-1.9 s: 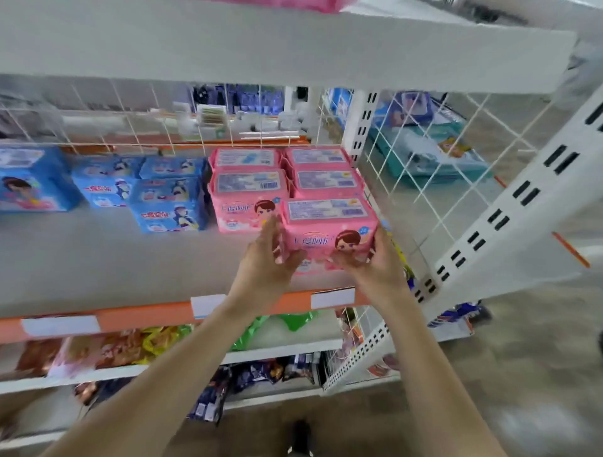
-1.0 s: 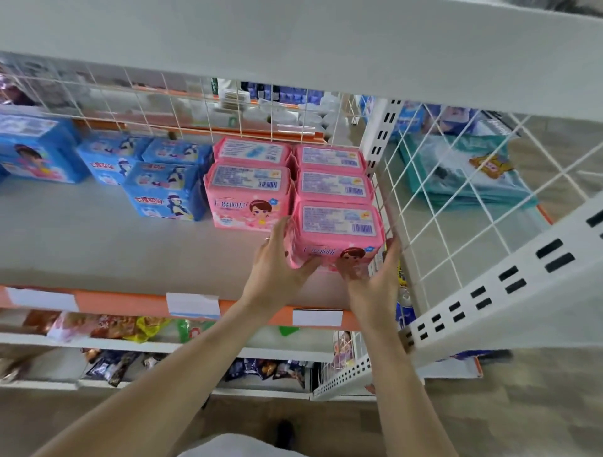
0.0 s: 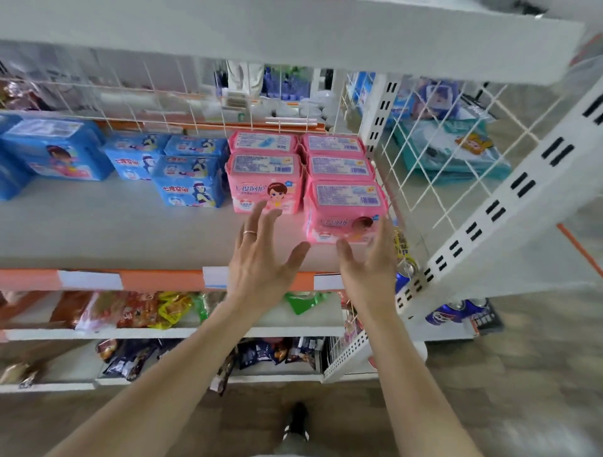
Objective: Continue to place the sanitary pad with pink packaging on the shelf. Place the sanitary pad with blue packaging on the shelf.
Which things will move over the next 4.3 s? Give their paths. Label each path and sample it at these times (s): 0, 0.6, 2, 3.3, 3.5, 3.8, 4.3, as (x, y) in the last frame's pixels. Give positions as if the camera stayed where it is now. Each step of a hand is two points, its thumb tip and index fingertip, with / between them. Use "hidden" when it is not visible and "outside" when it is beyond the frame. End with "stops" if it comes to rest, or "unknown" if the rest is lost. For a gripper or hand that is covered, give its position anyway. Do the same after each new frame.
blue sanitary pad pack: hidden outside outside outside outside outside (63, 231)
left hand: (308, 241)/(282, 207) outside unknown
right hand: (332, 234)/(380, 209) (79, 351)/(131, 265) unknown

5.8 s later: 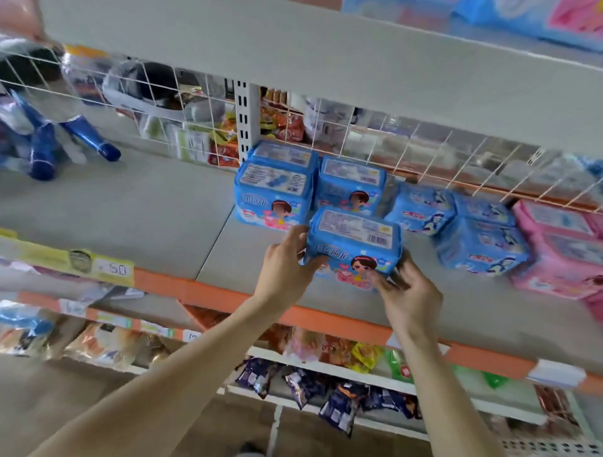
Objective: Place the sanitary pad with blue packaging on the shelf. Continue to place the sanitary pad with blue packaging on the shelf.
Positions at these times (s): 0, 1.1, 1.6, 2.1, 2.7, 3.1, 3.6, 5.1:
blue sanitary pad pack: (353, 247) (348, 212) (346, 212) (344, 210) (352, 222) stops
left hand: (323, 259)/(311, 232) (267, 205)/(249, 177) (287, 209)/(250, 179) (292, 204)/(251, 185) (314, 268)/(303, 224) (384, 336)/(359, 272) outside/(554, 342) outside
right hand: (365, 274)/(388, 245) (353, 226)/(369, 218) (339, 226)/(384, 197) (336, 218)/(377, 192) (346, 253)/(377, 210) (462, 354)/(469, 273) outside outside

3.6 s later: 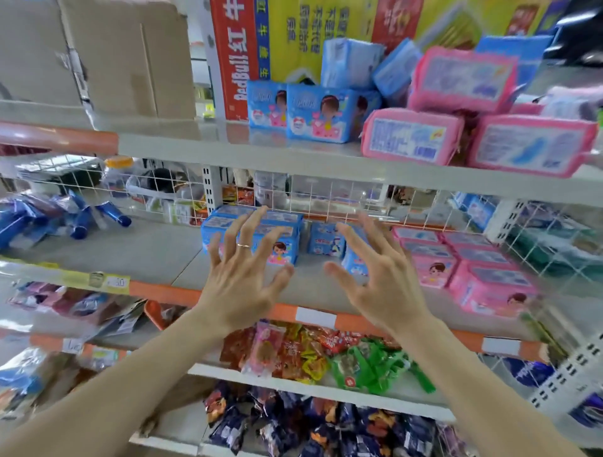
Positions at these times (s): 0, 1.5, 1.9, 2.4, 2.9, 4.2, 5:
blue sanitary pad pack: (320, 113) (320, 113) (320, 113) (324, 116) (304, 92) (339, 176) (325, 290)
left hand: (288, 268)/(282, 231) (282, 93)/(283, 68) (301, 63)/(301, 37) (299, 109)/(292, 99) (274, 61)/(264, 86) (292, 147)/(291, 139) (291, 291)/(282, 256)
right hand: (327, 261)/(339, 223) (300, 85)/(326, 57) (300, 60)/(326, 33) (320, 119)/(367, 81) (319, 70)/(329, 82) (367, 177)/(387, 149) (338, 304)/(374, 261)

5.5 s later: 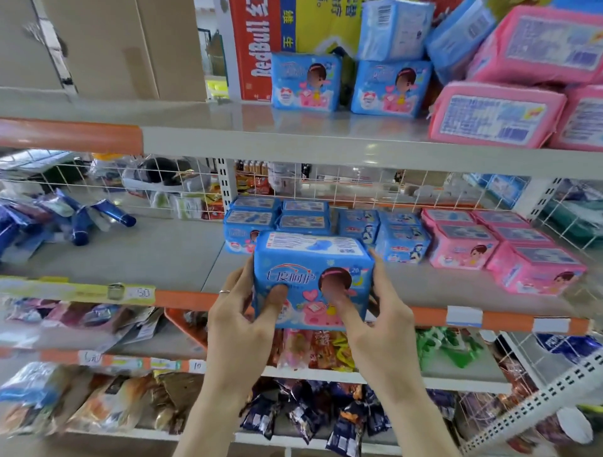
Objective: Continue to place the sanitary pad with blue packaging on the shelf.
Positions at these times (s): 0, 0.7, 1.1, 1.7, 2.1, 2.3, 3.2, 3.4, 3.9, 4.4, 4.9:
blue sanitary pad pack: (313, 281) (237, 275) (256, 270) (277, 243) (245, 252) (239, 254) (245, 246) stops
left hand: (283, 288)/(275, 255) (211, 277)/(209, 258) (231, 274)/(232, 267) (253, 251)/(258, 235) (222, 258)/(220, 237) (221, 267)/(211, 235) (229, 258)/(216, 239) (237, 257)/(219, 236) (237, 257)/(220, 243) (244, 255)/(234, 231) (307, 272)/(294, 243)
right hand: (330, 290)/(367, 243) (247, 276)/(274, 245) (268, 269)/(293, 238) (293, 242)/(315, 226) (258, 257)/(283, 241) (246, 256)/(274, 242) (255, 257)/(271, 241) (251, 258)/(274, 239) (251, 253)/(270, 246) (263, 254)/(287, 236) (324, 267)/(337, 234)

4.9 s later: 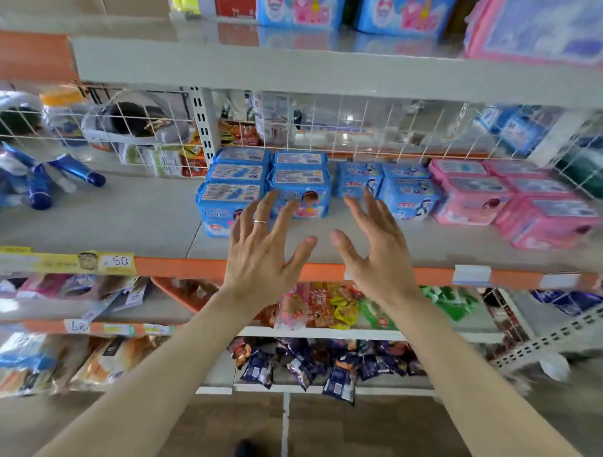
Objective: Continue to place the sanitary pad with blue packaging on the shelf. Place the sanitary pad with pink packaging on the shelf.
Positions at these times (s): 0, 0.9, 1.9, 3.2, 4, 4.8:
pink sanitary pad pack: outside outside outside outside (595, 196) (538, 243)
left hand: (311, 235)/(295, 201) outside outside outside outside outside/(575, 226)
right hand: (333, 229)/(347, 189) outside outside outside outside outside

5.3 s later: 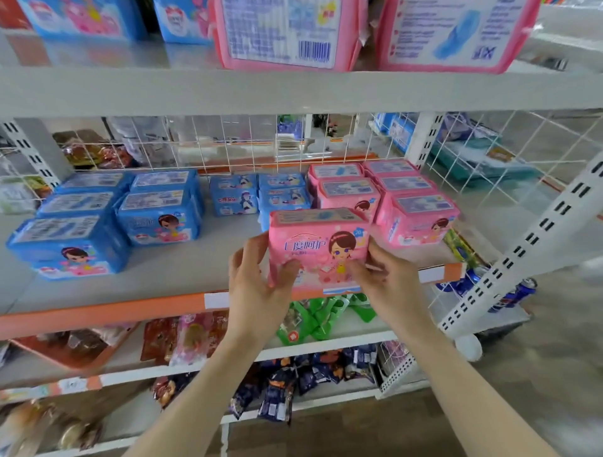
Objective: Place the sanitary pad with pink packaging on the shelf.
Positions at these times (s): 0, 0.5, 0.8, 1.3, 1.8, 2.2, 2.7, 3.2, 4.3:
pink sanitary pad pack: (318, 248) (345, 235) (353, 231) (355, 227) (356, 224) stops
left hand: (293, 263)/(280, 240) (335, 249)/(317, 225) (346, 249)/(336, 227) (350, 245)/(338, 232) (352, 240)/(331, 226) (368, 232)/(343, 209) (366, 231)/(343, 212) (371, 238)/(344, 224) (340, 281)/(319, 240)
right hand: (348, 264)/(351, 236) (371, 254)/(377, 227) (377, 252)/(382, 233) (380, 241)/(382, 228) (396, 237)/(398, 231) (403, 233)/(417, 205) (401, 230)/(414, 205) (410, 233)/(421, 201) (368, 266)/(375, 226)

